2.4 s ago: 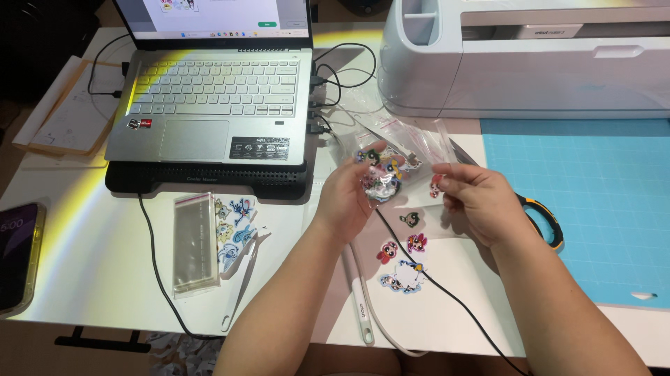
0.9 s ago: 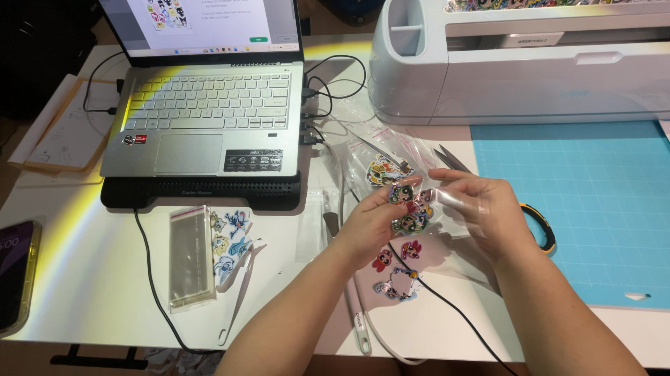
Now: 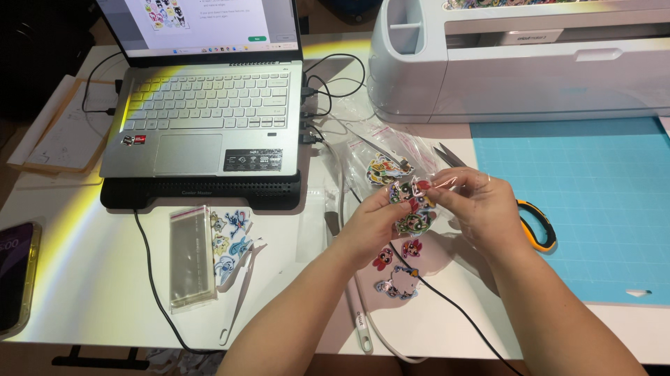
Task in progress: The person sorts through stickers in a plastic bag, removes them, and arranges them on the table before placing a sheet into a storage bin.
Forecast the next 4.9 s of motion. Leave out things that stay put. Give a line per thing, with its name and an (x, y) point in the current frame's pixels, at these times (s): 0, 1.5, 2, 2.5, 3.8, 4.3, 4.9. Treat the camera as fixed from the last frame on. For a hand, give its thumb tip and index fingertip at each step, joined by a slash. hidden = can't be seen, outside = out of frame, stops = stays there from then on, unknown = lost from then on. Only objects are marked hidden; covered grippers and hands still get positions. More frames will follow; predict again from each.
clear plastic bag of cartoon stickers: (415, 208) (371, 176) (394, 188) (397, 197) (404, 196) (404, 196) (410, 204)
red-bow cartoon girl sticker: (382, 258) hidden (458, 188) (423, 199) (413, 219) (416, 218) (413, 226)
left hand: (410, 205)/(424, 188) (375, 181)/(371, 154) (395, 204)/(401, 173) (394, 201)/(402, 171) (393, 196)/(402, 167) (394, 197)/(402, 167) (400, 204)/(411, 176)
right hand: (424, 196)/(434, 191) (388, 251)/(390, 245) (464, 176)/(468, 172) (434, 194)/(444, 182) (432, 205)/(431, 198) (427, 203)/(419, 195) (426, 225)/(423, 225)

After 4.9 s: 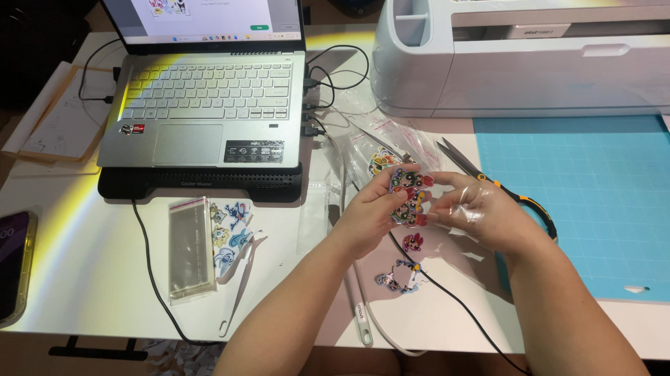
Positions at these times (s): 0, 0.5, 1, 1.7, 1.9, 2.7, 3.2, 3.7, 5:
clear plastic bag of cartoon stickers: (414, 197) (411, 192) (367, 165) stops
small green cartoon girl sticker: (406, 219) (406, 219) (406, 219) (406, 219) (406, 219) (406, 219) (406, 219) (406, 219) (426, 212)
round green cartoon girl sticker: hidden hidden hidden (399, 259) (400, 242) (396, 241) stops
left hand: (404, 197)/(416, 169) (401, 191)/(412, 166) (352, 160)/(355, 143) (360, 161)/(364, 145) stops
right hand: (430, 219)/(427, 219) (418, 217)/(417, 212) (414, 240)/(403, 227) (394, 254)/(390, 249) (403, 238)/(396, 236) (400, 279)/(404, 276) (440, 234)/(438, 237) (433, 250)/(431, 237) (439, 213)/(433, 206)

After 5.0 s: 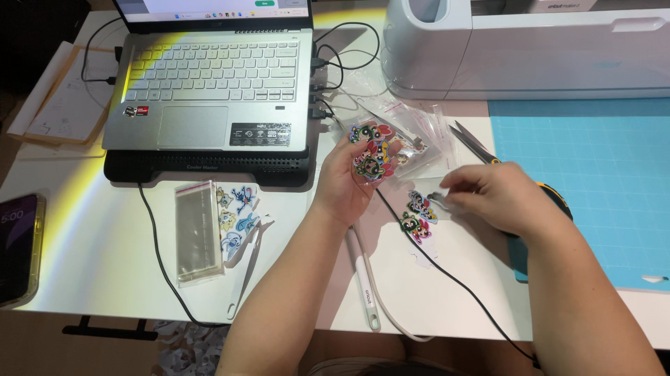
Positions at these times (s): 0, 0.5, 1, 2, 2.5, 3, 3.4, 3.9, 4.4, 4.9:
small green cartoon girl sticker: (437, 198) (435, 176) stops
right hand: (451, 199)/(444, 192) (458, 194)/(453, 190) (456, 216)/(454, 206) (427, 248)/(422, 243) (439, 236)/(437, 223) (440, 247)/(438, 223) (449, 255)/(452, 230) (460, 243)/(451, 221) (475, 231)/(460, 223) (461, 251)/(452, 241)

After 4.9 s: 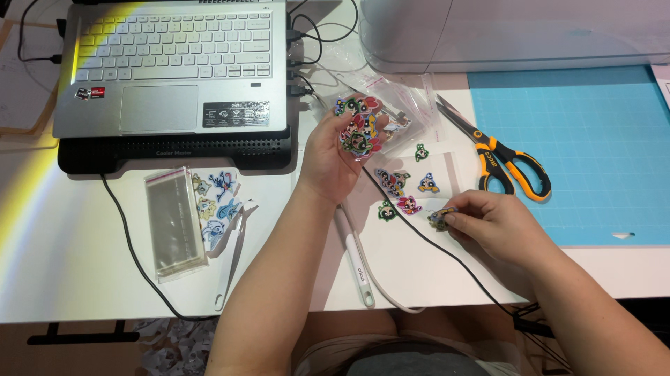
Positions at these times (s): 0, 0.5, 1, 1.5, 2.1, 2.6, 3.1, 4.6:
yellow cartoon girl sticker: (439, 218) (431, 204) (431, 204) (431, 204) (433, 204) (440, 191) hidden (438, 197)
blue-edged blonde cartoon girl sticker: (446, 217) (457, 226) hidden hidden (467, 241) hidden hidden (446, 226)
right hand: (450, 224)/(441, 215) (463, 220)/(463, 229) (436, 233)/(431, 208) (445, 231)/(439, 215) (438, 210)/(433, 200) (438, 212)/(441, 200) (429, 226)/(434, 214) (447, 236)/(450, 216)

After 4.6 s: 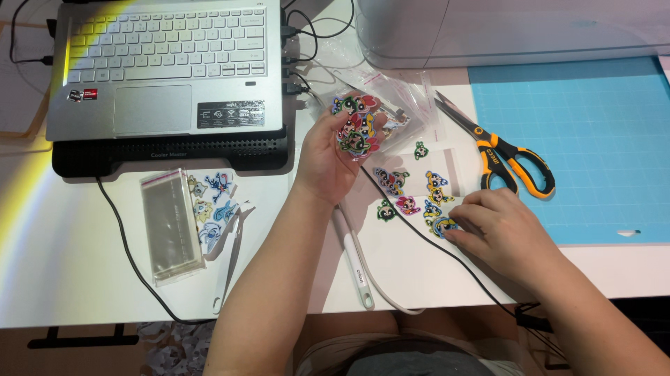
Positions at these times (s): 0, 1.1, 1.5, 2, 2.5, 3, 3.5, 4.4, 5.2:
clear plastic bag of cartoon stickers: (360, 124) (359, 123) (359, 123) (357, 123) (357, 123) (358, 124) (361, 127) (398, 143) (416, 160)
round green cartoon girl sticker: (385, 211) (385, 211) (385, 211) (382, 213) (382, 228) (457, 150) (459, 155) (451, 147) (439, 159)
left hand: (347, 114)/(356, 96) (346, 112)/(357, 94) (345, 111)/(358, 95) (344, 111)/(356, 94) (344, 110)/(354, 94) (346, 113)/(356, 96) (349, 116)/(359, 101) (391, 152)/(401, 113) (403, 157)/(419, 127)
right hand: (449, 235)/(451, 215) (464, 235)/(455, 216) (433, 195)/(426, 187) (392, 213)/(373, 198) (388, 233)/(380, 213) (463, 151)/(453, 126) (462, 147)/(466, 140) (462, 152)/(469, 156) (447, 159)/(448, 163)

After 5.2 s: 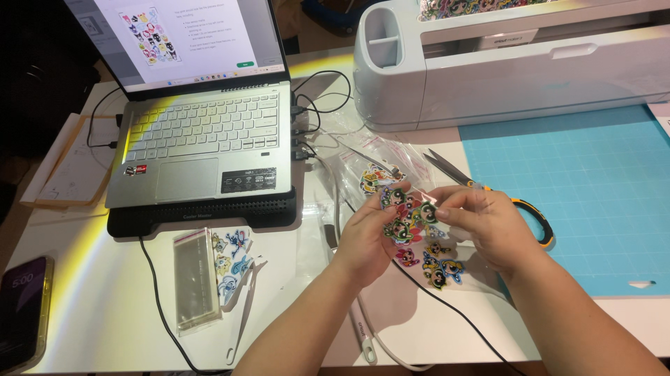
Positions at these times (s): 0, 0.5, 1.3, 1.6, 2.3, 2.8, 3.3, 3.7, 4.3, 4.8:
clear plastic bag of cartoon stickers: (406, 214) (414, 219) (412, 219) (384, 199) (415, 204) (416, 216) (417, 219) (419, 206) (427, 203) (469, 67)
round green cartoon girl sticker: (427, 212) (425, 205) (420, 203) (383, 181) hidden hidden hidden hidden hidden hidden
left hand: (393, 212)/(407, 185) (404, 219)/(413, 192) (403, 218)/(413, 192) (367, 195)/(374, 173) (400, 211)/(402, 203) (405, 213)/(405, 202) (406, 210)/(407, 204) (405, 210)/(399, 192) (407, 210)/(399, 189) (447, 79)/(436, 61)
right hand: (433, 213)/(435, 216) (428, 214)/(433, 222) (427, 208)/(423, 208) (507, 174)/(434, 172) (431, 206)/(429, 200) (428, 214)/(424, 210) (430, 206)/(430, 209) (434, 205)/(438, 203) (443, 202)/(446, 198) (438, 216)/(440, 219)

